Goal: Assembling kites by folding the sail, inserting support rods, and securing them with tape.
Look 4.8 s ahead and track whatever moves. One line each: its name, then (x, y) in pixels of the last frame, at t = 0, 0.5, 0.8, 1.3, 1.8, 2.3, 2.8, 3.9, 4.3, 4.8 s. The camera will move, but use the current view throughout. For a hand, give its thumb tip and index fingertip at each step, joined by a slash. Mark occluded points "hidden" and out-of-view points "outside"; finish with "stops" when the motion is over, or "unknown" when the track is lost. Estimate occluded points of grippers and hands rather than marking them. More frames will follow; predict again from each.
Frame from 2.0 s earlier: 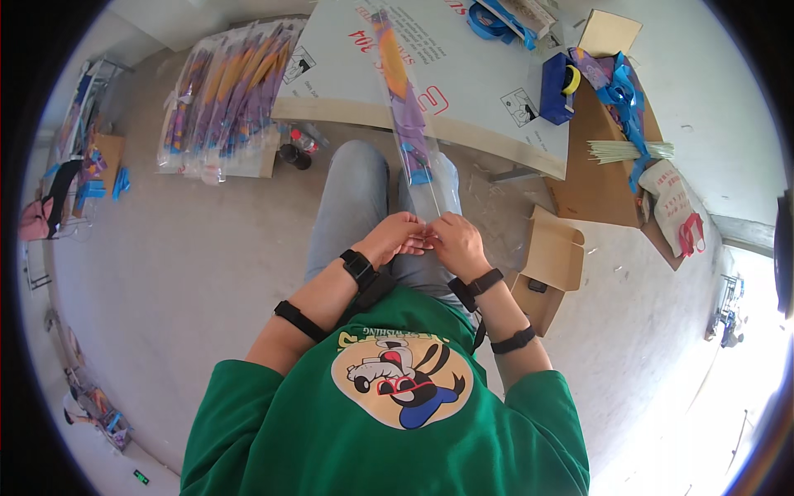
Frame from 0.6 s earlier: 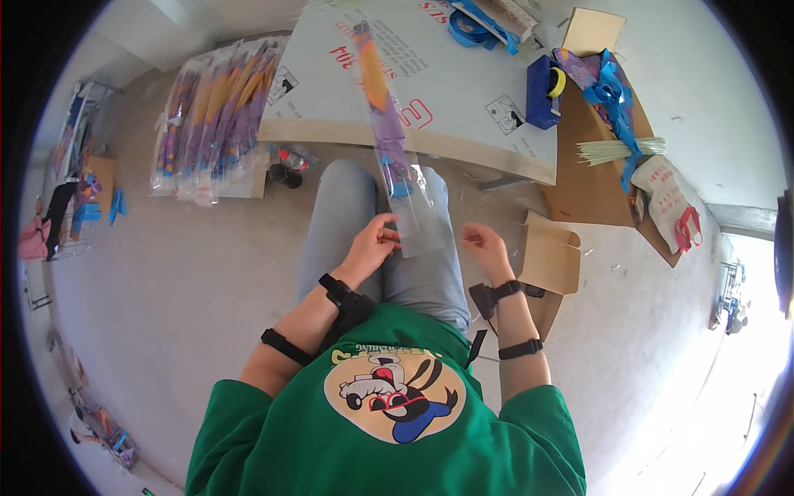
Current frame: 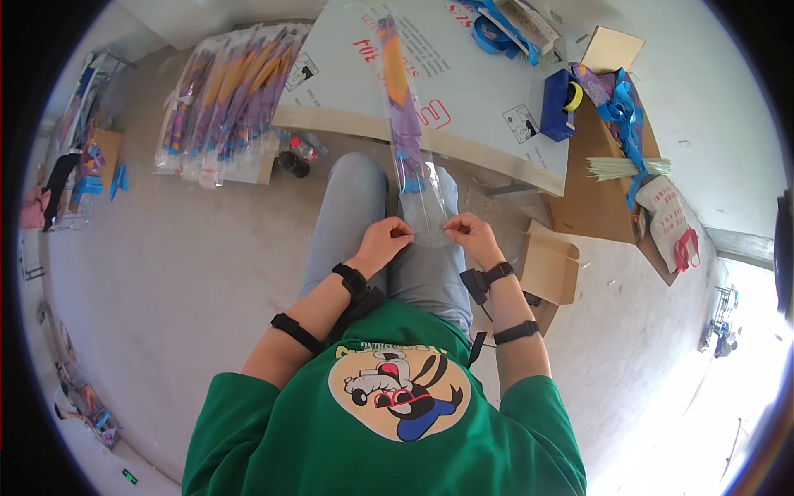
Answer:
rolled kite in clear plastic sleeve: (404, 122) (405, 121) (405, 121) (405, 121) (408, 123) (403, 115) (403, 100) (239, 151) (226, 146) (186, 110)
left hand: (410, 240)/(407, 236) (412, 234)/(408, 238) (412, 233)/(408, 236) (413, 233)/(409, 237) (413, 233)/(407, 235) (423, 218)/(418, 226) (412, 203)/(408, 212) (281, 231)/(275, 220) (259, 214)/(254, 207) (182, 163)/(160, 161)
right hand: (446, 235)/(447, 229) (447, 229)/(449, 228) (445, 224)/(448, 228) (446, 225)/(450, 230) (446, 225)/(451, 229) (434, 211)/(445, 217) (436, 197)/(437, 202) (455, 226)/(452, 230) stops

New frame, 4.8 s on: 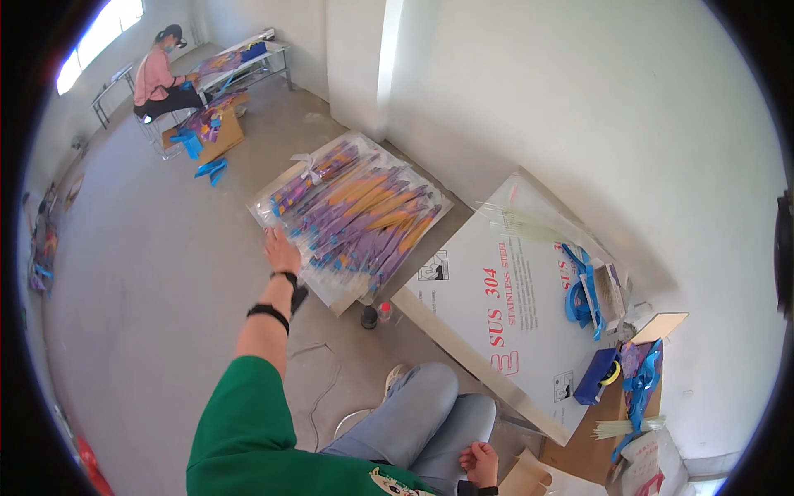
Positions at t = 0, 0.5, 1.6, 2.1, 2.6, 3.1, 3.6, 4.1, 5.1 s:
purple cartoon kite sail: hidden hidden (636, 361) (636, 361) (636, 361) (636, 361) (639, 357) (637, 361) (668, 371)
tangled bunch of blue ribbons: (643, 382) (643, 382) (643, 382) (643, 382) (644, 382) (660, 381) (648, 408) stops
left hand: (292, 245)/(275, 224) (307, 399)/(294, 386) (434, 306)/(431, 285) (444, 312)/(443, 294) (433, 312)/(434, 295) (439, 315)/(442, 298) stops
right hand: (475, 443)/(472, 446) (470, 441)/(465, 442) (549, 420)/(560, 420) (608, 407)/(613, 403) (616, 381)/(617, 385) (633, 388)/(643, 386) (620, 371)/(621, 373) (628, 374)/(626, 380) (680, 369)/(678, 374)

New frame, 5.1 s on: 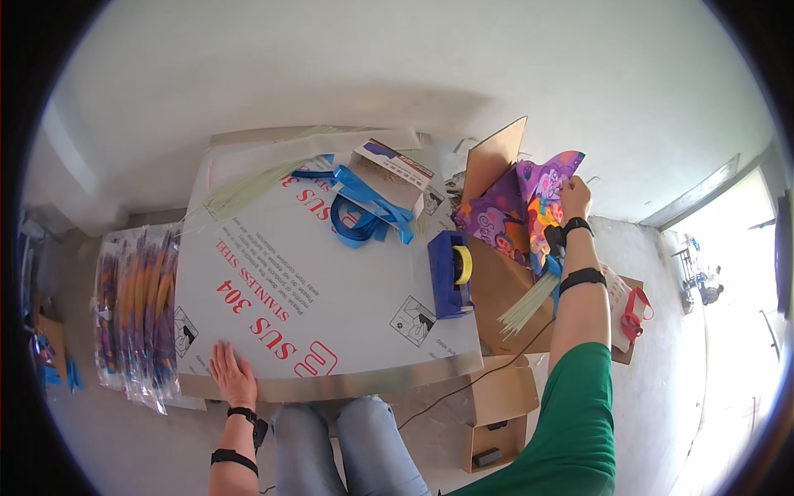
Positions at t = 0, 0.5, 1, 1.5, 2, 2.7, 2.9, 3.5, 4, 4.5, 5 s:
purple cartoon kite sail: (545, 198) (546, 193) (506, 342) (276, 477) (315, 477) outside outside hidden outside outside outside
left hand: (240, 361)/(227, 344) (242, 357)/(228, 341) (250, 349)/(236, 333) (233, 410)/(264, 397) (239, 394)/(242, 390) (256, 454)/(260, 448) outside outside outside outside outside
right hand: (560, 182)/(563, 187) (593, 159)/(591, 166) (510, 307)/(529, 319) (344, 492)/(338, 493) (398, 494)/(395, 495) (412, 480)/(406, 474) outside outside outside (304, 411)/(312, 406) (473, 200)/(462, 213)

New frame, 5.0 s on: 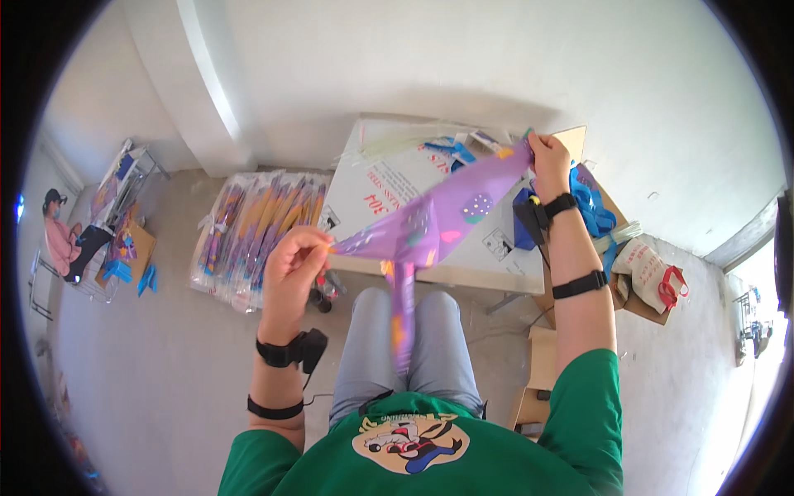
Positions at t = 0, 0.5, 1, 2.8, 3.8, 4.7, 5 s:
purple cartoon kite sail: (422, 229) (415, 232) (396, 200) (375, 242) (414, 262) stops
left hand: (323, 250)/(324, 249) (231, 238)/(233, 235) (237, 303)/(238, 305) (313, 311)/(317, 309) (369, 297)/(366, 295) (414, 270)/(413, 256) (415, 268)/(414, 253)
right hand: (530, 131)/(527, 140) (575, 154)/(572, 160) (547, 123)/(559, 111) (403, 268)/(398, 273) (465, 292)/(469, 286) (443, 274)/(445, 258) (444, 275)/(447, 260)

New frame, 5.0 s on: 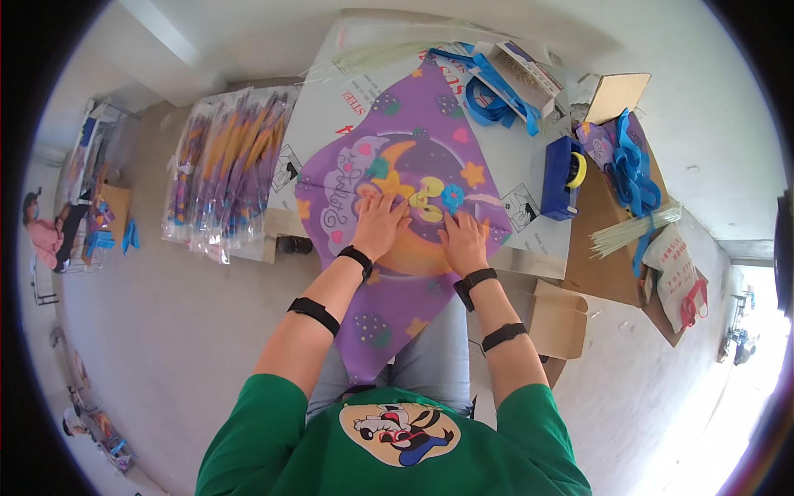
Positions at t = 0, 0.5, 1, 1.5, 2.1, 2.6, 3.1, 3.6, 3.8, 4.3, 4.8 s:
left hand: (405, 224)/(404, 202) (416, 232)/(411, 204) (423, 236)/(426, 209) (423, 233)/(425, 206) (417, 227)/(420, 202) (340, 200)/(337, 179) (393, 191)/(383, 166) (423, 203)/(408, 170) (423, 205)/(406, 171) (423, 204)/(406, 170) (408, 197)/(388, 165)
right hand: (443, 234)/(448, 214) (431, 237)/(439, 210) (461, 245)/(468, 219) (468, 241)/(481, 217) unknown

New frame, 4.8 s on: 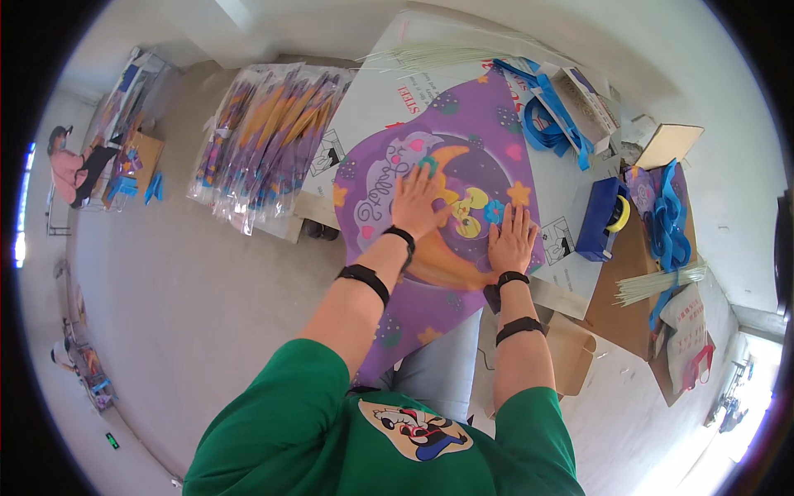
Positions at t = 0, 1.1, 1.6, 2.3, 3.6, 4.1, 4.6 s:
left hand: (450, 207)/(436, 170) (439, 200)/(434, 173) (443, 207)/(440, 179) (437, 209)/(434, 180) (418, 200)/(420, 171) (416, 184)/(419, 165) (565, 104)/(563, 100)
right hand: (495, 226)/(511, 205) (496, 230)/(513, 208) (472, 110)/(475, 104) (435, 45)/(436, 43) (504, 189)/(500, 190) (511, 195)/(509, 197) (516, 192)/(513, 194)

